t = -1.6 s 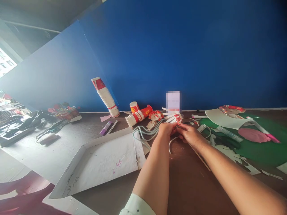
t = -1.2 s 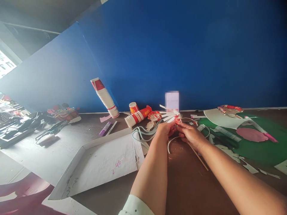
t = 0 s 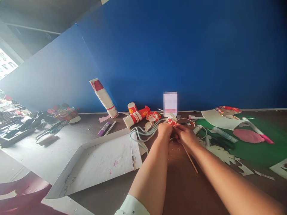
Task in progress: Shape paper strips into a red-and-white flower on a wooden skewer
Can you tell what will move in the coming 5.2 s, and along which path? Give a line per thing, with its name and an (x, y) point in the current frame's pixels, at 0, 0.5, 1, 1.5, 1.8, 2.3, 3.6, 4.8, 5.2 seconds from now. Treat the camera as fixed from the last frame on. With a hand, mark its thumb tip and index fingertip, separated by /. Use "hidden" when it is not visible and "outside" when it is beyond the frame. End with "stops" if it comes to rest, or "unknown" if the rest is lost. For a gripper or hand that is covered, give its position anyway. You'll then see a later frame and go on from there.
red-and-white fringed paper flower: (171, 121) (173, 121) (174, 120) (174, 119) (176, 117) (177, 115) (173, 117) (178, 117) (180, 116)
right hand: (172, 127)/(170, 122) (173, 126)/(171, 123) (173, 126)/(171, 123) (173, 126)/(172, 122) (173, 127)/(173, 123) (171, 127)/(172, 122) (172, 126)/(171, 121) (173, 127)/(174, 123) (176, 125)/(176, 121)

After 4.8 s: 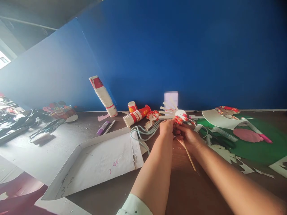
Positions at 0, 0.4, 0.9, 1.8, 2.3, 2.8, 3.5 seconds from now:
red-and-white fringed paper flower: (179, 116) (181, 115) (179, 115) (182, 120) (188, 117) stops
left hand: (178, 117)/(176, 121) (177, 116)/(176, 122) (164, 117)/(165, 119) (167, 120)/(167, 119) (167, 119)/(170, 119) (170, 122)/(171, 121) (173, 121)/(173, 122)

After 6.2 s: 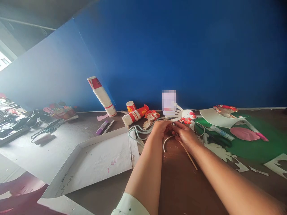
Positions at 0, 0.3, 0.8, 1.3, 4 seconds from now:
red-and-white fringed paper flower: (187, 116) (185, 115) (185, 116) (184, 115) (181, 116)

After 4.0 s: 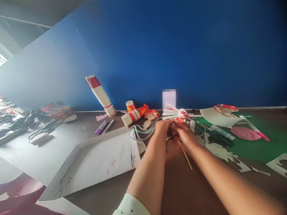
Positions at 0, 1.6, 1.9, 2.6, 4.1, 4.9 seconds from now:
red-and-white fringed paper flower: (181, 115) (181, 116) (179, 116) (179, 117) (175, 116) (176, 117)

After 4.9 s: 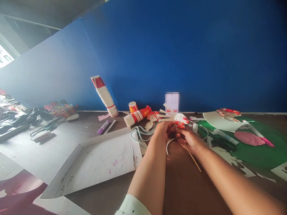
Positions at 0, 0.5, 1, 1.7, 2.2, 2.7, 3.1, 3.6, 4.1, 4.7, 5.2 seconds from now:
red-and-white fringed paper flower: (179, 119) (178, 118) (178, 117) (178, 118) (183, 118) (179, 113) (186, 121) (192, 121) (191, 121) (193, 120) (191, 118)
wooden skewer: (188, 150) (188, 150) (188, 149) (188, 149) (189, 147) (187, 145) (185, 146) (187, 145) (186, 146) (186, 146) (186, 148)

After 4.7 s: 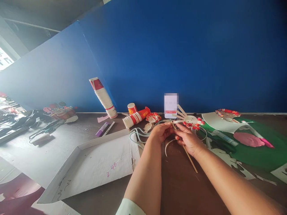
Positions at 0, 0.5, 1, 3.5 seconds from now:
red-and-white fringed paper flower: (191, 121) (190, 119) (188, 124) (177, 120)

